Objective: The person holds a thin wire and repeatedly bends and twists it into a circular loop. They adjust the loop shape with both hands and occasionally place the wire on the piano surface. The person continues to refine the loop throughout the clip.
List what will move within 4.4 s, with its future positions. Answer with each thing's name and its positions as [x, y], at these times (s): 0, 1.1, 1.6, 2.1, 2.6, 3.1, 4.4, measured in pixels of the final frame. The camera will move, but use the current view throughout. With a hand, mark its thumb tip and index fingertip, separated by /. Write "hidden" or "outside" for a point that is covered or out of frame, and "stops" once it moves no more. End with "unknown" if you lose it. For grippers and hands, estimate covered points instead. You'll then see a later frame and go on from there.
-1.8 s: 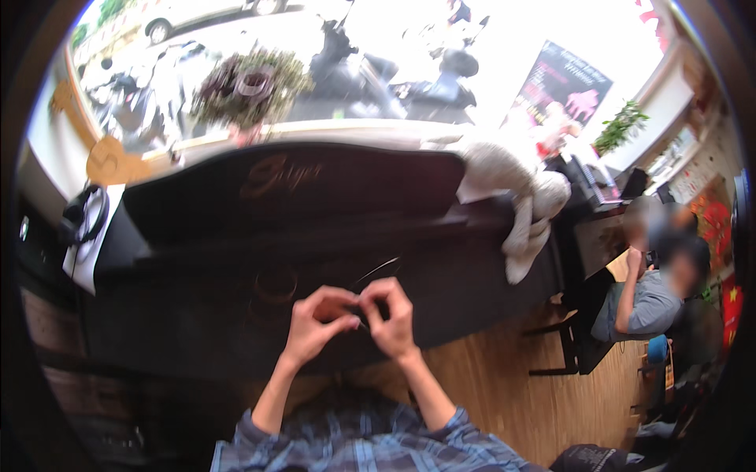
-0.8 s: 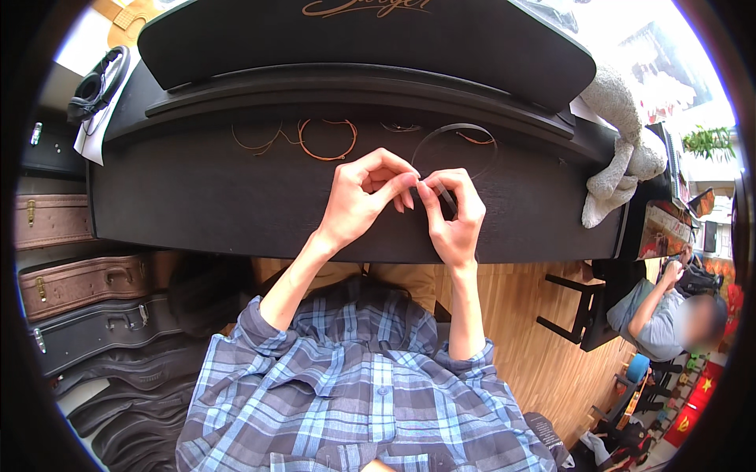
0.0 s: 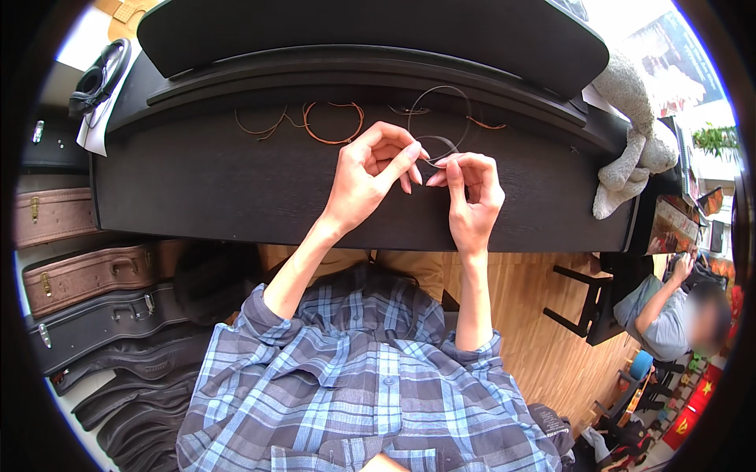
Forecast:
thin silver wire loop: [439, 126] [463, 149] [462, 143] [442, 131] [427, 124] [420, 127] [452, 155]
left hand: [413, 149]/[415, 145] [433, 177]/[438, 159] [431, 181]/[435, 163] [418, 160]/[415, 153] [407, 143]/[407, 142] [391, 138]/[398, 141] [420, 172]/[407, 143]
right hand: [447, 165]/[452, 162] [437, 169]/[441, 167] [438, 166]/[443, 163] [432, 169]/[437, 167] [443, 168]/[447, 166] [457, 162]/[460, 162] [448, 166]/[453, 166]

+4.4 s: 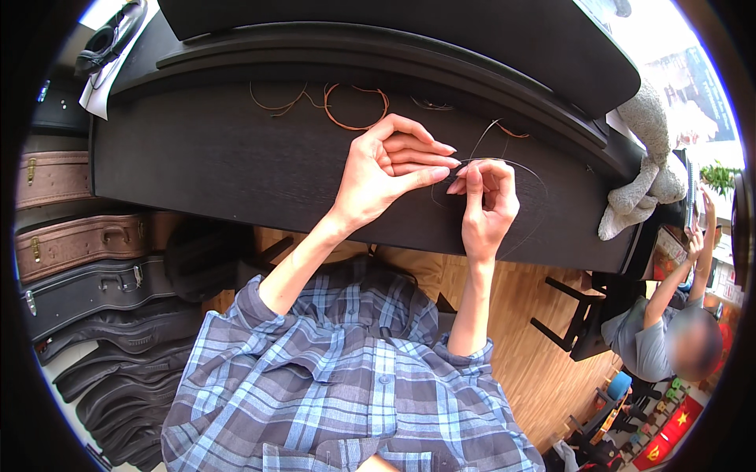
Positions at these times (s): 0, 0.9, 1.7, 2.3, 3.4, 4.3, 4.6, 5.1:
thin silver wire loop: [475, 158] [466, 164] [440, 155] [439, 144] [426, 136] [430, 146] [428, 131] [442, 135]
left hand: [441, 172]/[431, 139] [440, 175]/[429, 138] [406, 156]/[381, 137] [405, 153]/[378, 141] [403, 149]/[373, 126] [404, 162]/[381, 141] [399, 143]/[386, 127] [417, 145]/[400, 132]
right hand: [468, 169]/[473, 169] [447, 174]/[453, 172] [434, 181]/[443, 175] [432, 191]/[441, 174] [476, 184]/[477, 183] [449, 183]/[460, 180] [447, 168]/[452, 168] [464, 159]/[470, 157]

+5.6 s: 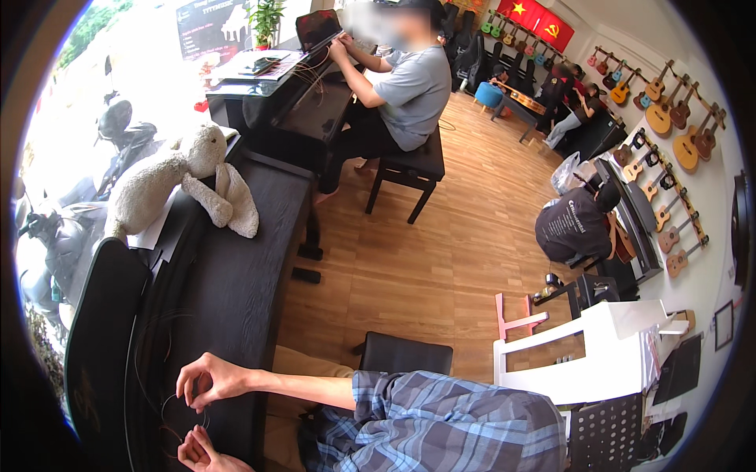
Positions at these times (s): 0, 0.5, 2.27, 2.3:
thin silver wire loop: [184, 415] [187, 414] [199, 426] [198, 426]
left hand: [196, 436]/[190, 442] [198, 437]/[191, 443] [212, 442]/[204, 452] [212, 442]/[204, 452]
right hand: [199, 408]/[185, 395] [203, 414]/[193, 400] [205, 414]/[198, 413] [205, 414]/[198, 413]

